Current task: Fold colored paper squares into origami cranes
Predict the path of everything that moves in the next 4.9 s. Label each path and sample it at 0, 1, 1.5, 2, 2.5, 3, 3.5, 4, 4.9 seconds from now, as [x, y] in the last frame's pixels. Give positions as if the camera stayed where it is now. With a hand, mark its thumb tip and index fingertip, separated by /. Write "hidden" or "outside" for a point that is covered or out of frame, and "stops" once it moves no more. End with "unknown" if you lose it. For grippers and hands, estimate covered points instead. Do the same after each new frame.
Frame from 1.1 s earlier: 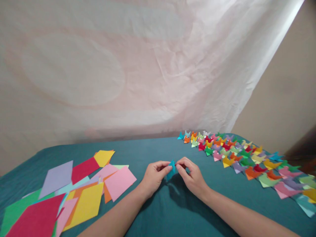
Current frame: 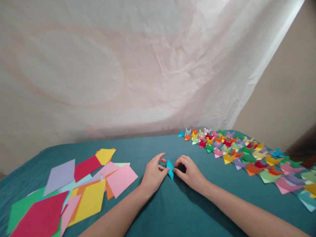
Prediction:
left hand: [168, 169]/[166, 155] [168, 178]/[168, 181] [164, 189]/[170, 189] [168, 175]/[165, 177] [168, 174]/[165, 175] [169, 173]/[168, 173] [167, 168]/[166, 171] [167, 168]/[164, 168] [167, 173]/[171, 172]
right hand: [175, 169]/[175, 168] [179, 178]/[172, 179] [183, 181]/[175, 184] [176, 174]/[173, 176] [174, 174]/[173, 174] [173, 170]/[171, 171] [172, 167]/[173, 169] [172, 168]/[173, 169] [174, 172]/[170, 172]

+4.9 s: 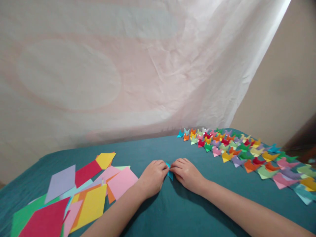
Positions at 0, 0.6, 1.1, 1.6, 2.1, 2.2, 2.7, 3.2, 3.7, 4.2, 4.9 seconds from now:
left hand: [167, 174]/[171, 173] [167, 176]/[170, 176] [166, 177]/[168, 176] [166, 177]/[170, 176] [162, 175]/[172, 173] [160, 174]/[170, 169] [160, 173]/[170, 169] [164, 175]/[173, 170] [169, 173]/[169, 161] [168, 173]/[168, 170] [166, 170]/[165, 156]
right hand: [175, 172]/[170, 173] [173, 174]/[172, 175] [175, 174]/[172, 174] [176, 175]/[172, 175] [177, 175]/[171, 174] [177, 175]/[171, 173] [176, 175]/[171, 174] [176, 174]/[170, 173] [174, 170]/[173, 169] [175, 171]/[173, 170] [175, 170]/[175, 168]

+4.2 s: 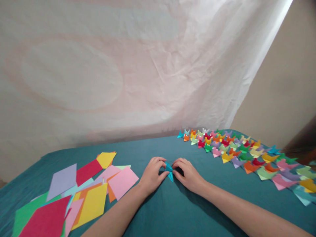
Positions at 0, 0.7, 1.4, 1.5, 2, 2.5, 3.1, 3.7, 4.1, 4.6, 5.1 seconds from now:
left hand: [168, 173]/[168, 170] [166, 170]/[165, 156] [169, 173]/[170, 161] [170, 173]/[171, 163] [170, 169]/[170, 170] [169, 173]/[172, 171] [168, 175]/[169, 175] [169, 170]/[168, 173] [169, 173]/[170, 170] [166, 179]/[174, 173] [168, 186]/[174, 174]

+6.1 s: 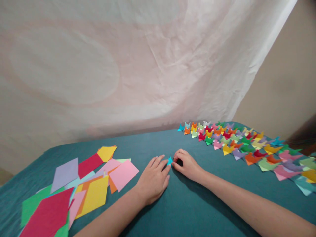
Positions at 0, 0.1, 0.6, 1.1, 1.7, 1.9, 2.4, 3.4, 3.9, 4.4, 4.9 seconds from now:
left hand: [170, 177]/[173, 166] [170, 176]/[173, 166] [169, 176]/[172, 166] [170, 175]/[173, 166] [162, 174]/[172, 168] [162, 174]/[171, 168] [164, 173]/[170, 167] [165, 173]/[169, 168] [162, 172]/[170, 166] [164, 168]/[169, 163] [163, 168]/[169, 163]
right hand: [174, 163]/[175, 163] [175, 162]/[174, 163] [177, 169]/[171, 167] [178, 169]/[174, 169] [180, 168]/[174, 169] [181, 167]/[173, 169] [181, 167]/[174, 169] [180, 161]/[172, 164] [172, 164]/[174, 161] [173, 158]/[173, 160] [172, 168]/[173, 167]

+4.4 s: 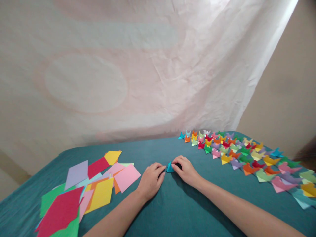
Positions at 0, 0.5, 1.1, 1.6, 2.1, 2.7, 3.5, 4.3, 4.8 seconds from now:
left hand: [164, 173]/[169, 169] [163, 173]/[169, 169] [166, 175]/[170, 171] [166, 174]/[166, 176] [166, 176]/[167, 175] [169, 171]/[170, 173] [171, 170]/[172, 174] [170, 168]/[171, 172] [170, 167]/[170, 171]
right hand: [173, 165]/[173, 166] [172, 174]/[173, 173] [171, 174]/[171, 174] [171, 175]/[171, 174] [173, 174]/[173, 174] [174, 171]/[172, 169] [173, 168]/[172, 170] stops

